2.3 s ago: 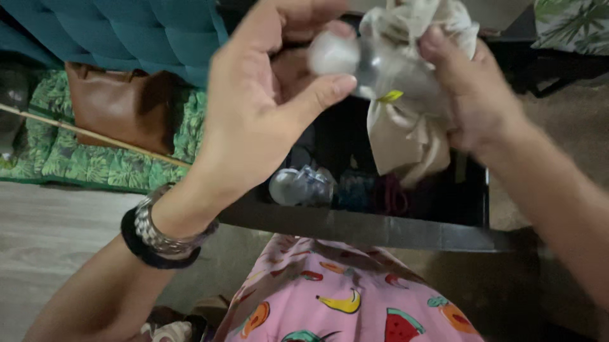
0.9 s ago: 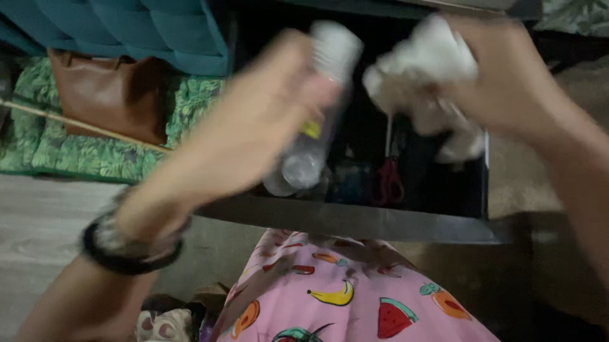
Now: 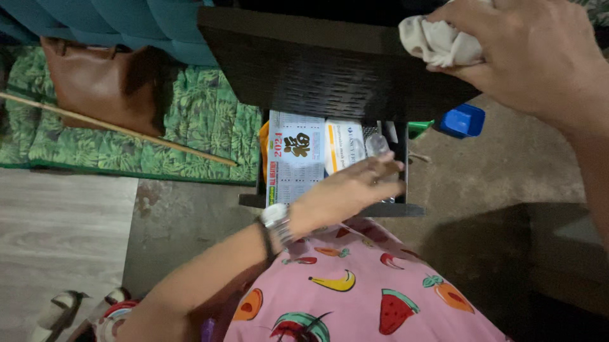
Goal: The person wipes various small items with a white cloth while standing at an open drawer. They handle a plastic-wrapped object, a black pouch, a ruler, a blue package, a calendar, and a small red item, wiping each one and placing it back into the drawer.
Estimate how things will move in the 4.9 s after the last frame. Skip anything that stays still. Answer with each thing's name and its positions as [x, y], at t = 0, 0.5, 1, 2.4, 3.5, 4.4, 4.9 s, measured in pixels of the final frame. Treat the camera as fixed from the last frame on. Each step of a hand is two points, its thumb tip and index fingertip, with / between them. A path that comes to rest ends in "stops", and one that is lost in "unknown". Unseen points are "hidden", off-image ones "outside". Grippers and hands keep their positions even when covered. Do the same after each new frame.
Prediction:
white cloth: [440, 42] [434, 62] [445, 219] [443, 209] [564, 81] outside [411, 47]
plastic-wrapped red-capped bottle: hidden hidden hidden hidden [395, 91] outside [374, 36]
black drawer with woven front: [343, 62] [344, 75] [375, 128] [399, 96] [379, 135] stops
left hand: [372, 195]/[395, 188] [388, 217]/[428, 195] [325, 72]/[317, 50] [354, 110]/[355, 100] [395, 102]/[390, 98] outside [374, 84]/outside
right hand: [429, 70]/[440, 18] [430, 98]/[440, 49] [456, 248]/[440, 196] [439, 238]/[429, 186] outside/[599, 32] outside outside/[372, 17]

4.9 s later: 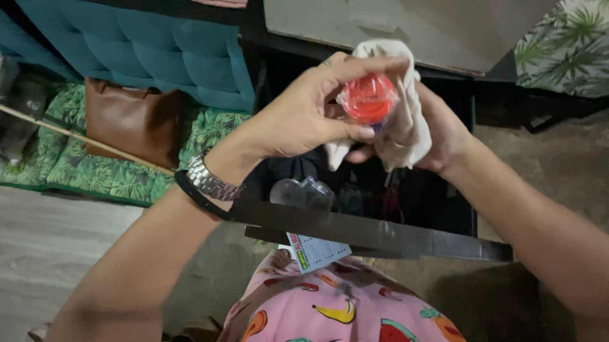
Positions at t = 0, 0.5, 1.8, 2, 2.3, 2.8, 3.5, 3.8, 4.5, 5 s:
white cloth: [400, 109] [410, 126] [370, 133] [396, 132] [413, 145] [408, 117] [423, 90] [460, 243] [431, 112] [425, 117]
plastic-wrapped red-capped bottle: [369, 100] [387, 97] [299, 105] [313, 136] [328, 145] [352, 117] [332, 88] [242, 125] [388, 196] [386, 189]
black drawer with woven front: [366, 176] [366, 176] [366, 176] [366, 176] [366, 176] [366, 176] [366, 176] [385, 154] [351, 108] [348, 111]
2024 paper calendar: [315, 250] [315, 250] [315, 250] [315, 250] [315, 250] [315, 250] [315, 250] [315, 250] [315, 250] [314, 189]
left hand: [366, 136]/[394, 68] [394, 138]/[392, 75] [345, 87]/[327, 86] [365, 99]/[362, 112] [373, 103]/[372, 116] [382, 120]/[384, 101] [369, 66]/[373, 61] [240, 77]/[249, 83] [392, 220]/[399, 214] [325, 221]/[301, 185]
right hand: [412, 76]/[369, 84] [410, 82]/[373, 98] [368, 154]/[359, 105] [391, 156]/[390, 103] [406, 157]/[405, 112] [415, 88]/[391, 96] [391, 118]/[398, 76] [450, 258]/[453, 204] [439, 115]/[445, 100] [437, 116]/[439, 103]

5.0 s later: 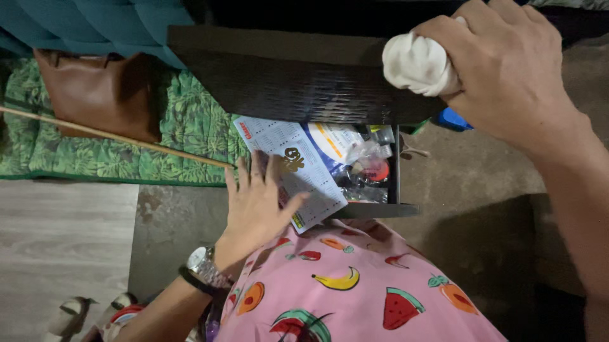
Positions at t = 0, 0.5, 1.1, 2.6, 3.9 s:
white cloth: [419, 65] [424, 71] [442, 95] [456, 263] [449, 254]
black drawer with woven front: [314, 72] [315, 74] [327, 75] [360, 139] [355, 138]
2024 paper calendar: [290, 171] [290, 168] [284, 181] hidden hidden
small clear plastic packet: hidden hidden hidden [324, 164] [300, 91]
left hand: [315, 197]/[285, 160] [309, 135]/[285, 118] [318, 150]/[280, 131] [323, 160]/[321, 145] [353, 178]/[338, 171]
right hand: [434, 61]/[435, 44] [440, 78]/[432, 48] [445, 109]/[436, 67] [444, 282]/[435, 223] [443, 256]/[429, 214]

